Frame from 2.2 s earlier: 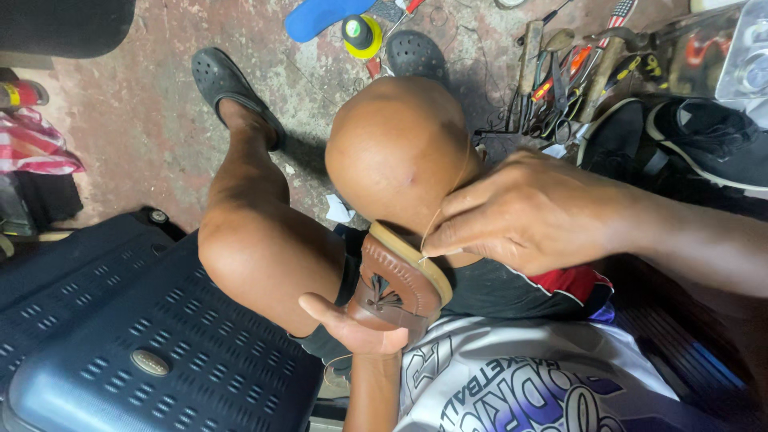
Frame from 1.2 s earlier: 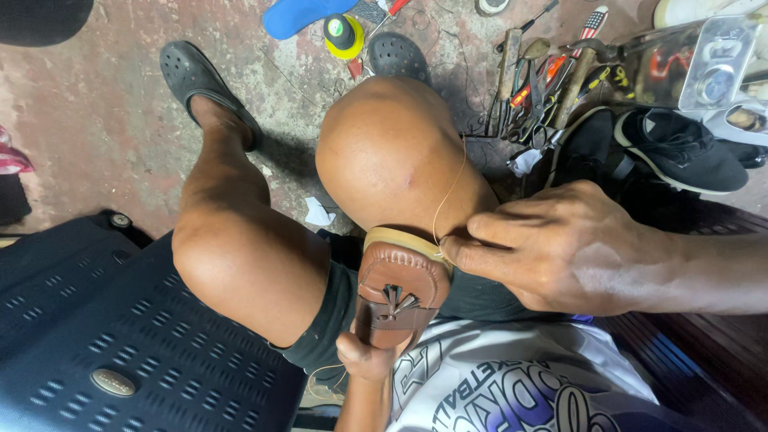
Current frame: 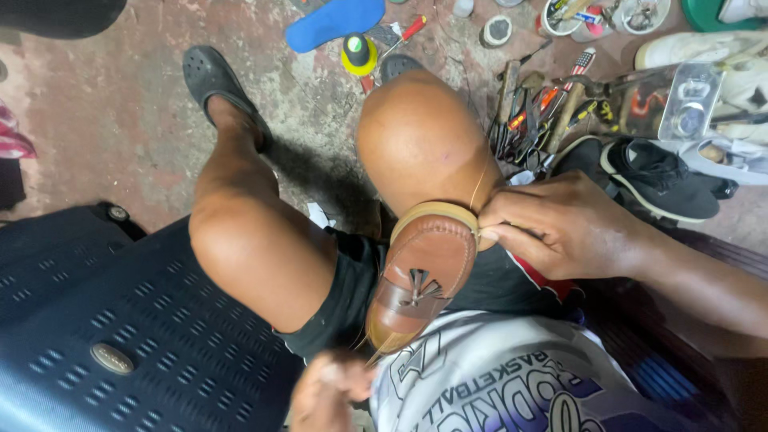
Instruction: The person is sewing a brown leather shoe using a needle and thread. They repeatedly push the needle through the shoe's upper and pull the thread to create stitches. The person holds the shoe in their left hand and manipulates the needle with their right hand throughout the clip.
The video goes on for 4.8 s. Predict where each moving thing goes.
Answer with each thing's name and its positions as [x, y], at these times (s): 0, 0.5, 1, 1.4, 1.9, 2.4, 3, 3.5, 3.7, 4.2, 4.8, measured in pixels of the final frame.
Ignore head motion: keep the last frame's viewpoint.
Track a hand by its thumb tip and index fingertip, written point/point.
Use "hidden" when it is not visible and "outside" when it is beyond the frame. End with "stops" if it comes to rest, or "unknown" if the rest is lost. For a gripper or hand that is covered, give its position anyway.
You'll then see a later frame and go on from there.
brown leather tassel loafer: [424, 274] [425, 269] [425, 266] [425, 264] [422, 277] [417, 280] [412, 280] stops
wooden-handled sewing awl: [494, 229] [524, 216] [531, 214] [515, 222] [494, 244] [488, 244] [486, 245] [477, 244] [484, 246] [482, 231] [554, 197]
tan sewing thread: [374, 356] [350, 337] [359, 352] [334, 358] [491, 199] [478, 203] [476, 204] [474, 202] [475, 210] [481, 200] [491, 225]
left hand: [330, 371]/[343, 381] [361, 360]/[322, 333] [315, 398]/[318, 391] [413, 308]/[421, 313] [415, 294]/[430, 278] [415, 300]/[430, 288] [412, 299]/[424, 288] [411, 297]/[420, 286] [407, 299]/[416, 288] [400, 303]/[408, 291] [361, 354]/[372, 318]
right hand: [498, 237]/[492, 228] [495, 225]/[491, 217] [500, 224]/[492, 215] [501, 228]/[484, 217] [508, 251]/[490, 242] [503, 254]/[485, 241] [508, 259]/[485, 241] [488, 254]/[481, 238] [501, 261]/[492, 242] [482, 249]/[510, 223] [513, 217]/[568, 195]

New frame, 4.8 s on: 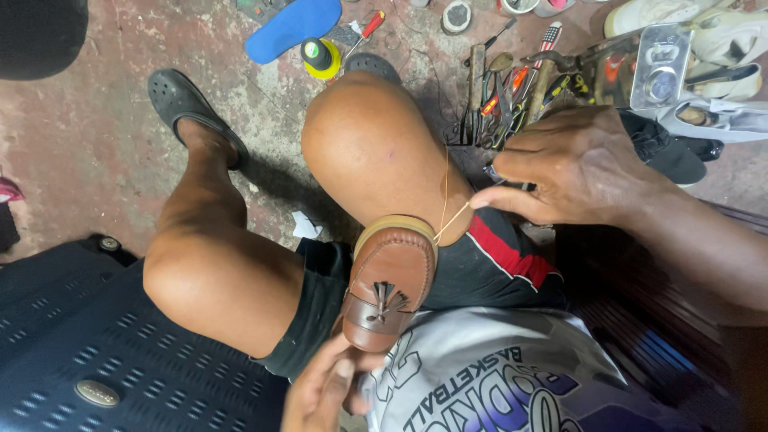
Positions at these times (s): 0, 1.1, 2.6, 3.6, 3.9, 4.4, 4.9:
brown leather tassel loafer: [389, 282] [420, 264] hidden hidden hidden [415, 270] [396, 259]
wooden-handled sewing awl: [514, 185] [505, 204] [502, 209] [496, 216] [490, 221] [494, 230] [558, 230]
tan sewing thread: [452, 221] [457, 230] [458, 231] [454, 234] [446, 237] [444, 226] [489, 246]
left hand: [345, 363]/[355, 324] [443, 269]/[439, 235] [451, 238]/[446, 223] [442, 237]/[436, 229] [442, 241]/[437, 230] [437, 263]/[437, 248] [464, 268]/[461, 204]
right hand: [475, 210]/[528, 181] [477, 218]/[482, 214] [472, 233]/[473, 231] [463, 245]/[468, 230] [457, 240]/[459, 231] [462, 246]/[460, 219] [513, 262]/[518, 256]

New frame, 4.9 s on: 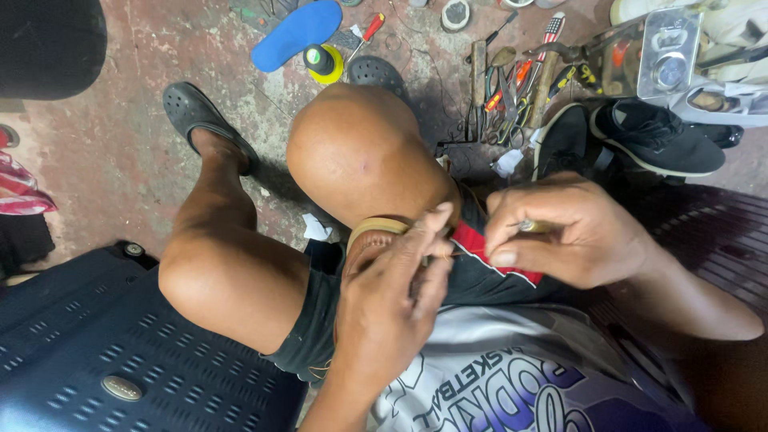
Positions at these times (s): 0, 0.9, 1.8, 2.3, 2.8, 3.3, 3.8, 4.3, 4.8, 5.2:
brown leather tassel loafer: [374, 258] [401, 263] [374, 287] [377, 291] [379, 278] [380, 281] [381, 275] [380, 279] [374, 280] [371, 283]
wooden-handled sewing awl: [534, 226] hidden [457, 224] [452, 229] [450, 211] [451, 212] [445, 224] [430, 230] [415, 236] [373, 252]
tan sewing thread: [466, 244] [426, 247] [435, 226] [339, 340] [341, 351] [338, 368] [427, 226] [427, 231] [286, 371] [330, 325]
left hand: [443, 265]/[432, 203] [458, 263]/[387, 186] [364, 363]/[338, 343] [337, 356]/[337, 343] [330, 384]/[337, 400] [326, 396]/[308, 393] [365, 320]/[367, 303] [364, 319]/[369, 301] [369, 317]/[360, 337] [376, 316]/[375, 304]
right hand: [491, 258]/[495, 253] [549, 130]/[532, 110] [417, 266]/[407, 208] [408, 267]/[397, 207] [409, 250]/[406, 193] [410, 248]/[404, 194] [401, 259]/[396, 203] [415, 295]/[387, 182] [383, 275]/[363, 213] [380, 274]/[361, 218]

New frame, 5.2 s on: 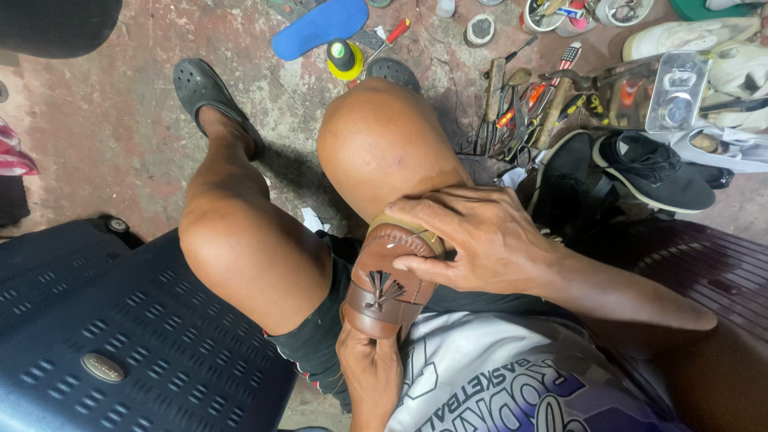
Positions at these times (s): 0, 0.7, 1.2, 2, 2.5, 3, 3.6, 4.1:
wooden-handled sewing awl: [402, 244] [432, 206] [458, 174] [539, 215] [443, 249] [441, 243] [451, 236] [448, 236]
tan sewing thread: [343, 317] [437, 236] [420, 201] [437, 240] [463, 204] [463, 198] [471, 193] [475, 188]
left hand: [389, 311]/[387, 299] [388, 314]/[387, 307] [384, 314]/[385, 297] [284, 292]/[368, 246] [281, 294]/[370, 248] [282, 297]/[377, 239] [292, 306]/[389, 246] unknown
right hand: [406, 266]/[394, 208] [443, 237]/[454, 227] [445, 189]/[455, 205] [518, 208]/[486, 191] [467, 259]/[437, 239] [472, 259]/[440, 233] [485, 257]/[452, 225] [476, 243]/[452, 222]

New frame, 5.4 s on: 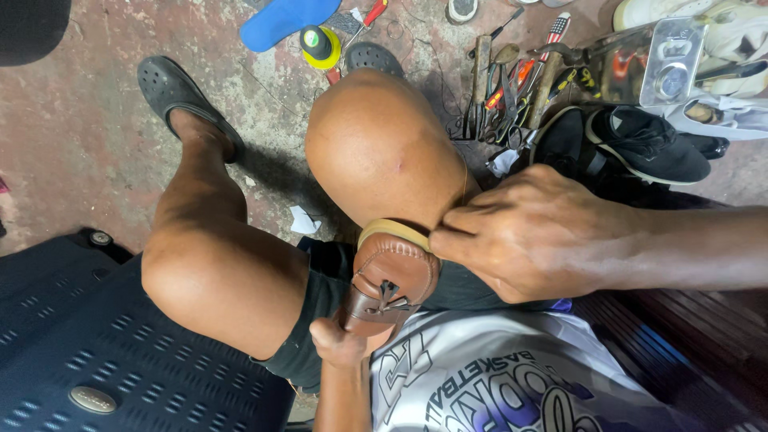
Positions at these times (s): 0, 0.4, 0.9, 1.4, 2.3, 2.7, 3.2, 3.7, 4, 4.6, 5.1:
brown leather tassel loafer: [390, 282] [383, 287] [386, 287] [400, 277] [402, 254] [397, 271] [395, 269] [396, 275] [397, 269] [394, 274] [392, 283]
wooden-handled sewing awl: hidden hidden [496, 227] [518, 210] [504, 181] [506, 200] [466, 214] [460, 227] [462, 232] [459, 236] [452, 245]
tan sewing thread: [463, 186] [384, 287] [329, 357] [359, 341] [313, 395] [374, 307] [461, 181] [462, 181] [461, 179] [458, 176] [458, 185]
left hand: [298, 321]/[374, 262] [298, 308]/[372, 267] [283, 402]/[270, 407] [353, 355]/[345, 353] [398, 272]/[406, 256] [394, 307]/[399, 271] [409, 296]/[405, 267] [415, 297]/[404, 273] [416, 293]/[404, 276] [410, 300]/[396, 283] [411, 304]/[407, 277]
right hand: [466, 259]/[444, 243] [459, 258]/[444, 239] [464, 244]/[454, 233] [486, 231]/[471, 218] [482, 199]/[465, 186] [487, 213]/[466, 205] [481, 222]/[459, 212] [478, 232]/[458, 221] [490, 233]/[457, 231] [492, 240]/[465, 235] [484, 250]/[461, 241]

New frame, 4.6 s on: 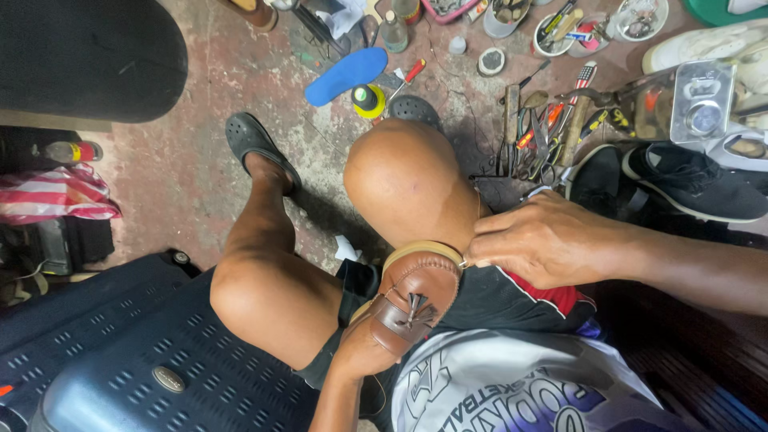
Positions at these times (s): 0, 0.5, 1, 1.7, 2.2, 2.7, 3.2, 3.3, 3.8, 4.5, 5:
brown leather tassel loafer: [413, 298] [410, 304] [406, 299] [404, 299] [399, 302] [382, 303] [384, 292] [384, 296] [407, 293] [388, 310] [387, 311]
wooden-handled sewing awl: [470, 263] [463, 271] [457, 264] [483, 240] [527, 237] [530, 242] [533, 247] [551, 246] [568, 209] [513, 251] [513, 244]
tan sewing thread: [478, 210] [475, 218] [480, 216] [461, 253] [472, 256] [477, 266] [491, 248] [489, 270] [486, 263] [475, 263] [465, 262]
left hand: [429, 324]/[418, 308] [429, 328]/[427, 302] [421, 326]/[416, 314] [394, 319]/[402, 321] [337, 337]/[323, 321] [466, 259]/[461, 246] [456, 287]/[466, 241] [466, 277]/[488, 236] [427, 283]/[432, 257] [462, 277]/[448, 228] [454, 276]/[448, 231]
right hand: [501, 267]/[475, 261] [494, 276]/[471, 266] [475, 274]/[473, 259] [464, 266]/[508, 231] [496, 261]/[546, 233] [498, 297]/[503, 255] [506, 274]/[514, 267] [523, 274]/[531, 272] [529, 210]/[529, 194] [486, 276]/[480, 257] [484, 258]/[476, 233]

